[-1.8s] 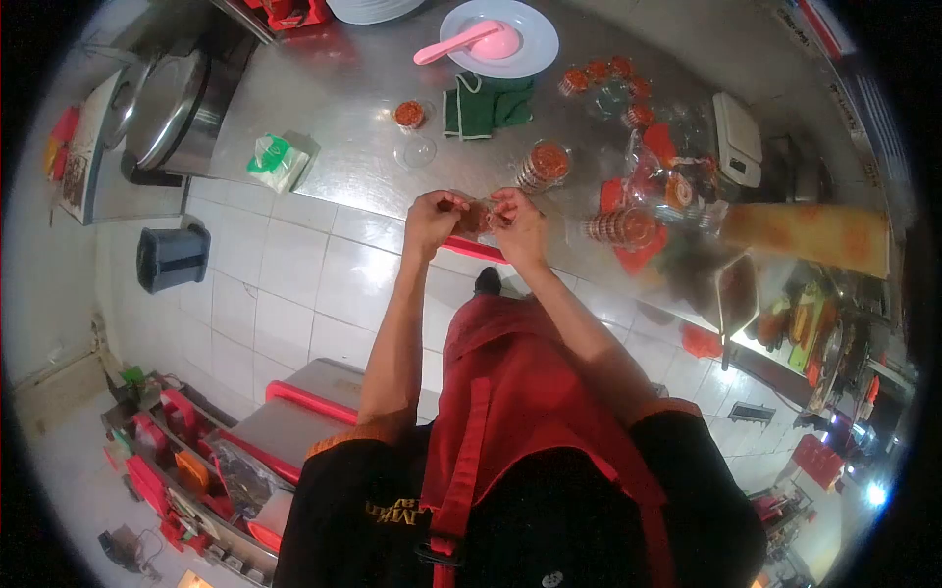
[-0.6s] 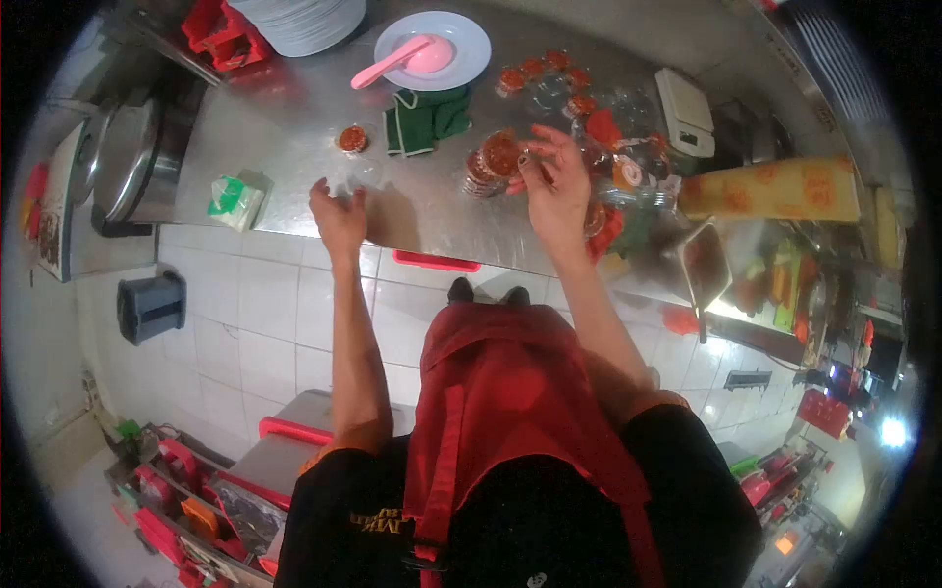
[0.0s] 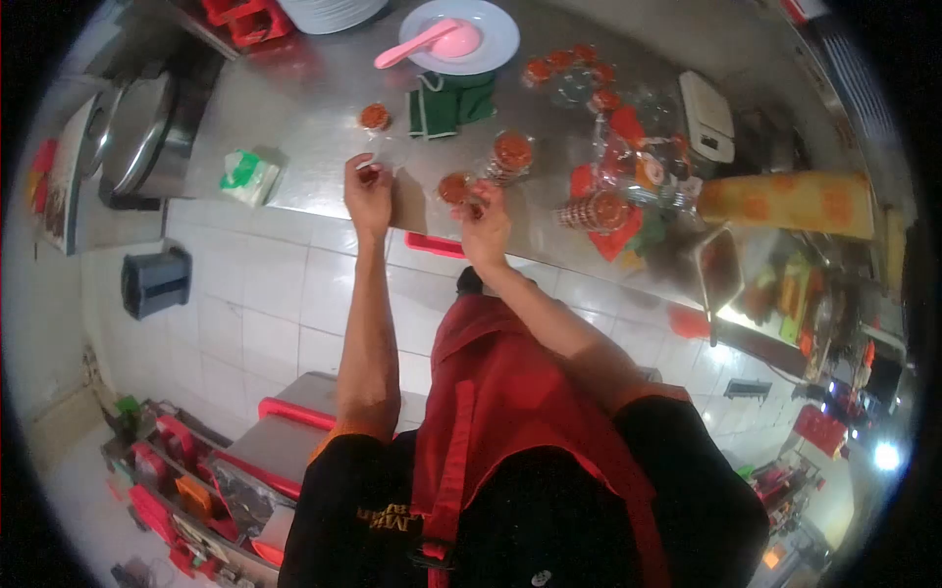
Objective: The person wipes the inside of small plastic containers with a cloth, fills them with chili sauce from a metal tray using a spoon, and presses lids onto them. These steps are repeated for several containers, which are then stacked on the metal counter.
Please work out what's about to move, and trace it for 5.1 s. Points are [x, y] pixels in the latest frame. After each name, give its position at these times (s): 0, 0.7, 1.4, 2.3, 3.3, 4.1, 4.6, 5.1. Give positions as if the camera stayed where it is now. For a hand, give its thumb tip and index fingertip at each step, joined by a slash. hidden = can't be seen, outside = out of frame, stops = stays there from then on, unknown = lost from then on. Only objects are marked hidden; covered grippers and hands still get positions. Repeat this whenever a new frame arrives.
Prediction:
small plastic cup of chili sauce: [374, 118] [382, 203] [399, 210] [395, 206] [450, 167] [422, 156] stops
small plastic cup of chili sauce: [537, 71] [537, 71] [537, 71] [537, 71] [537, 71] [537, 71] [533, 51] [463, 242]
left hand: [387, 167]/[373, 152] [371, 227]/[365, 223] [390, 210]/[383, 198] [385, 200]/[385, 196] [438, 158]/[429, 159] [472, 181]/[436, 140] [432, 164]/[385, 127] [481, 303]/[462, 283]
right hand: [461, 200]/[474, 179] [397, 222]/[378, 175] [413, 201]/[406, 174] [411, 196]/[409, 170] [477, 244]/[479, 220] [539, 64]/[514, 42] [531, 56]/[533, 18] [466, 250]/[470, 184]

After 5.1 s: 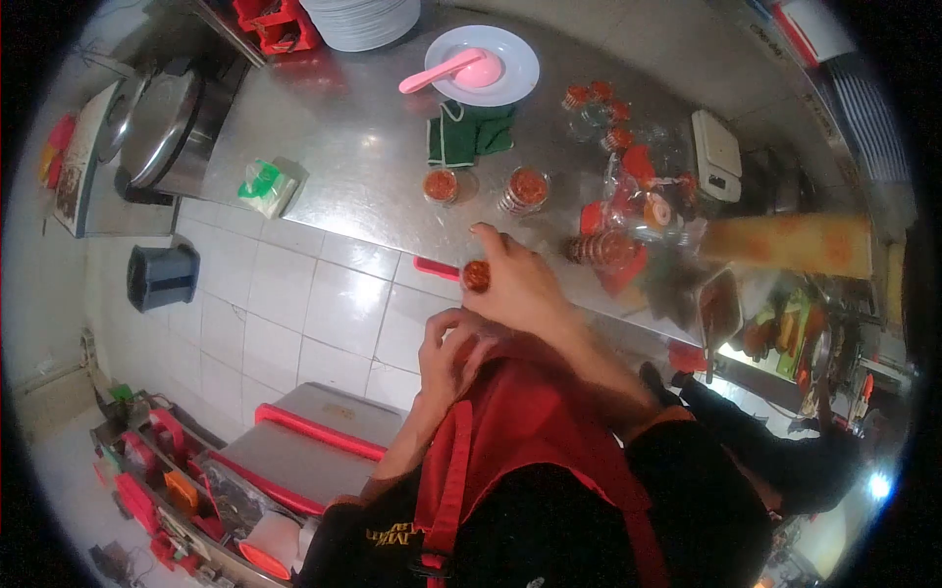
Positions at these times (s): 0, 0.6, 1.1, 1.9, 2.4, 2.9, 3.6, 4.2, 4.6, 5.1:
small plastic cup of chili sauce: [475, 275] [467, 243] [470, 247] [475, 249] [449, 193] [441, 181] stops
small plastic cup of chili sauce: [618, 138] [618, 138] [618, 138] [618, 138] [618, 138] [618, 138] [618, 138] [618, 138] [614, 134] [660, 119]
left hand: [488, 333]/[472, 314] [447, 254]/[452, 245] [460, 247]/[457, 234] [461, 235]/[460, 238] [435, 198]/[429, 194] [425, 173]/[405, 166] [412, 239]/[386, 227] [466, 214]/[430, 164] [439, 320]/[387, 293] [409, 298]/[391, 277]
right hand: [478, 283]/[486, 220] [475, 251]/[486, 217] [489, 246]/[494, 220] [490, 245]/[494, 223] [484, 259]/[487, 240] [618, 311]/[620, 293] [654, 252]/[672, 229] [668, 210]/[684, 187] [612, 136]/[625, 121] [646, 129]/[664, 107]

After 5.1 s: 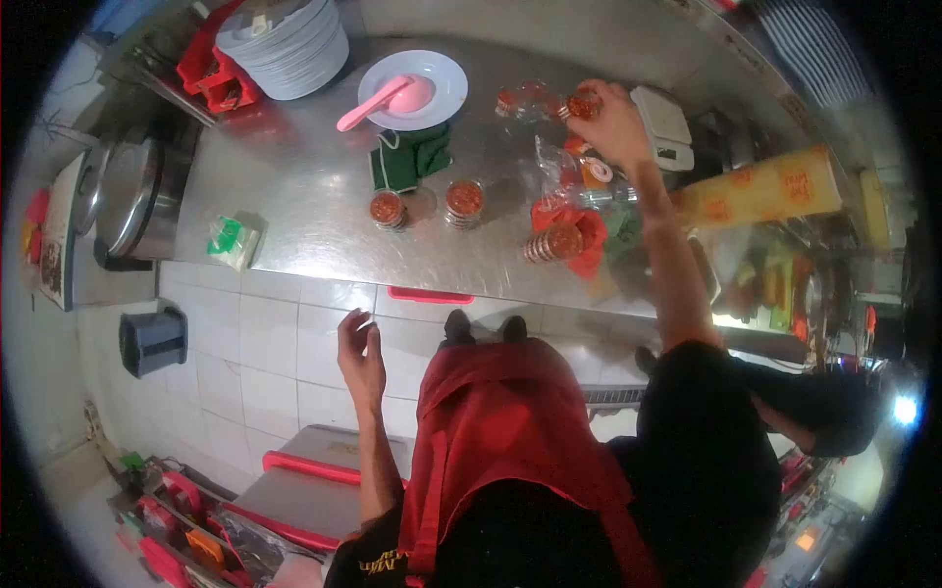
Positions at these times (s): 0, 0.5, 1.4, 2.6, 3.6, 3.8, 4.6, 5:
small plastic cup of chili sauce: [584, 103] [465, 280] [459, 265] [382, 209] [383, 201] stops
small plastic cup of chili sauce: [506, 100] [506, 100] [506, 100] [506, 100] [491, 81] [516, 75] [472, 271] [469, 266]
left hand: [373, 325]/[354, 308] [437, 294]/[439, 273] [444, 267]/[441, 253] [372, 210]/[367, 210] [368, 314]/[357, 312] [393, 309]/[383, 298] [456, 270]/[453, 260] [461, 272]/[454, 255]
right hand: [569, 117]/[585, 90] [468, 292]/[465, 261] [468, 262]/[471, 252] [462, 308]/[456, 291] [485, 85]/[492, 74] [497, 85]/[506, 70] [477, 263]/[477, 252] [484, 262]/[485, 257]

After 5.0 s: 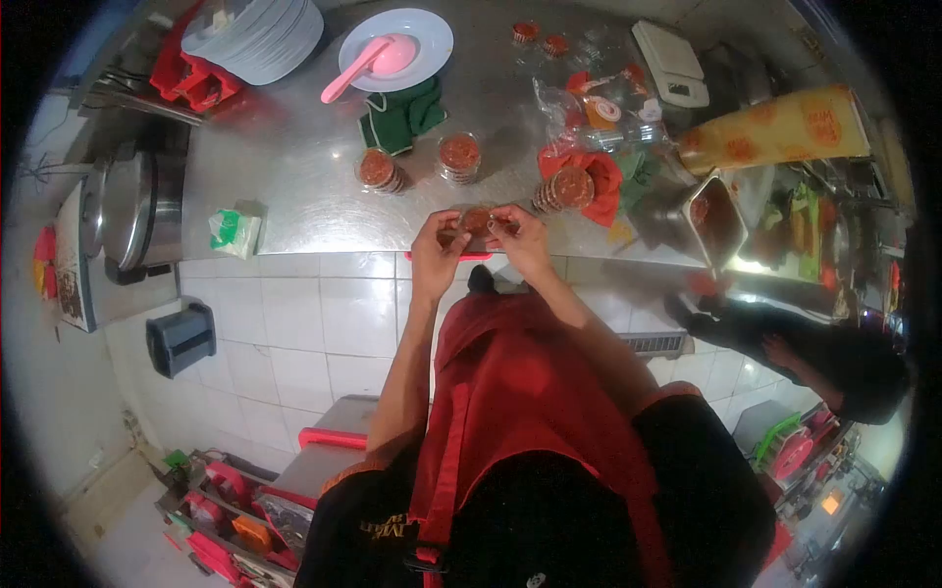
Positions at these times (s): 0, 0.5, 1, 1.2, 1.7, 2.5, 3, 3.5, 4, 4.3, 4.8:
small plastic cup of chili sauce: [475, 222] [477, 222] [461, 234] [384, 188] [372, 166] stops
small plastic cup of chili sauce: [524, 32] [524, 32] [524, 32] [524, 32] [524, 32] [503, 24] [515, 196] [492, 227] [483, 233] stops
left hand: [466, 230]/[457, 213] [458, 216]/[456, 217] [443, 223]/[437, 231] [369, 192]/[368, 202] [351, 164]/[352, 177] [393, 309]/[389, 311] [478, 280]/[457, 252] [478, 255]/[473, 248] [474, 238]/[463, 228] [471, 233]/[463, 225] [471, 222]/[455, 226]
right hand: [492, 217]/[492, 211] [492, 218]/[493, 211] [485, 228]/[484, 219] [488, 252]/[483, 237] [553, 186]/[540, 169] [495, 29]/[506, 14] [506, 201]/[515, 151] [485, 232]/[496, 201] [497, 229]/[502, 204] stops

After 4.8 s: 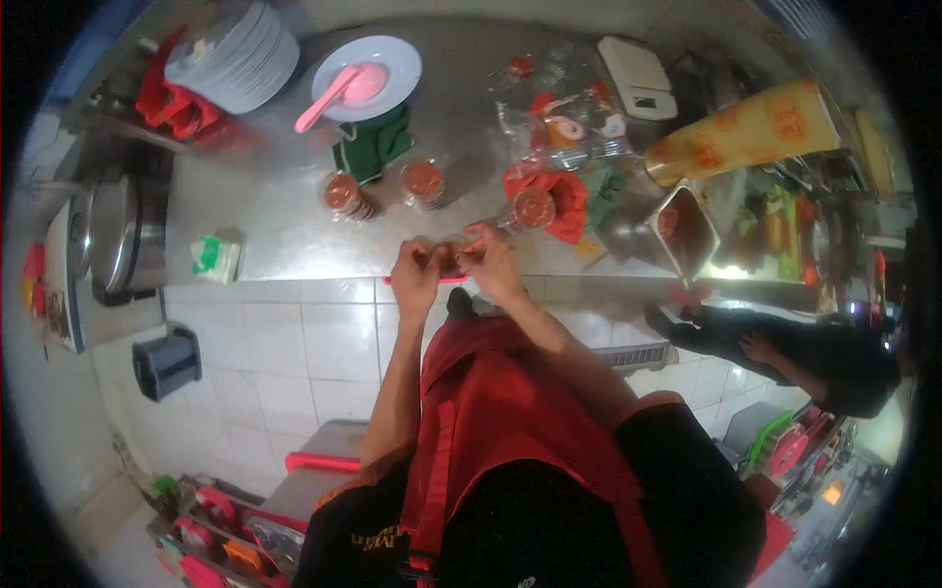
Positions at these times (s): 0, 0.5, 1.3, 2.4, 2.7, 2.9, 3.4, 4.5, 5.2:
small plastic cup of chili sauce: [449, 257] [429, 246] [432, 231] [432, 231] [432, 231] [432, 231] hidden hidden hidden
small plastic cup of chili sauce: [521, 68] [520, 64] [530, 206] [481, 261] [481, 262] [482, 261] [428, 228] stops
small plastic cup of chili sauce: [599, 91] [599, 91] [599, 91] [599, 91] [599, 91] [599, 91] [599, 91] [626, 73] [487, 270]
left hand: [439, 246]/[424, 251] [420, 262]/[403, 262] [428, 291]/[423, 274] [471, 261]/[461, 259] [467, 252]/[462, 261] [467, 253]/[463, 260] [419, 227]/[410, 231] [404, 310]/[399, 306] [458, 282]/[459, 261]
right hand: [460, 250]/[468, 229] [536, 79]/[526, 58] [525, 216]/[514, 150] [495, 260]/[499, 250] [494, 260]/[497, 253] [493, 258]/[495, 251] [508, 308]/[498, 293] [620, 79]/[637, 67] [497, 282]/[488, 244]

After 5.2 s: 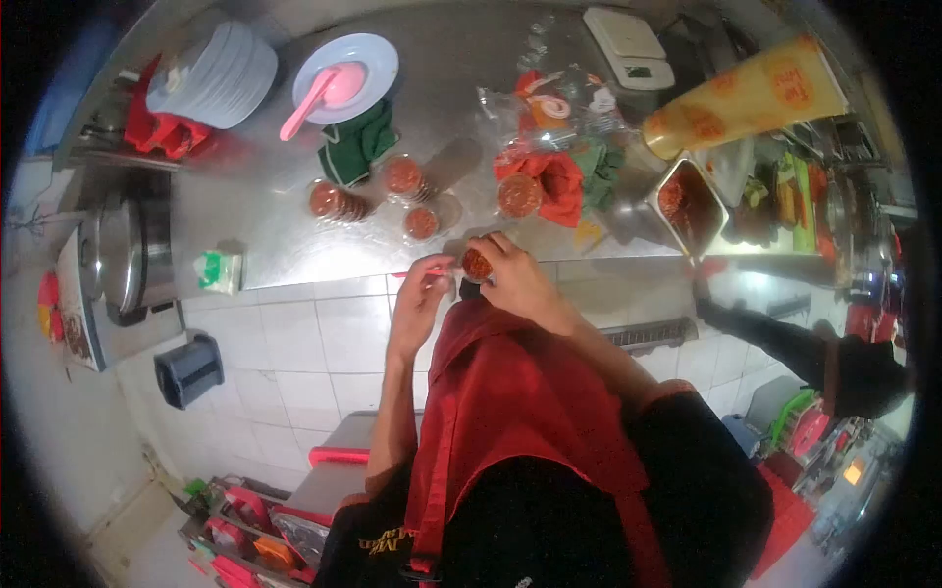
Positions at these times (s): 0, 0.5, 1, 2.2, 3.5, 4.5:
small plastic cup of chili sauce: [477, 263] [458, 255] [460, 257] [416, 222] hidden hidden
empty clear plastic cups: [537, 41] [537, 41] [537, 41] [537, 41] [544, 43] [581, 4]
left hand: [448, 277]/[448, 256] [447, 255]/[436, 253] [447, 258]/[442, 260] [398, 225]/[395, 232] [438, 394]/[434, 393] [423, 363]/[427, 356]
right hand: [488, 274]/[475, 237] [469, 267]/[469, 238] [474, 253]/[474, 246] [468, 284]/[457, 267] [564, 40]/[561, 28] [578, 16]/[577, 17]

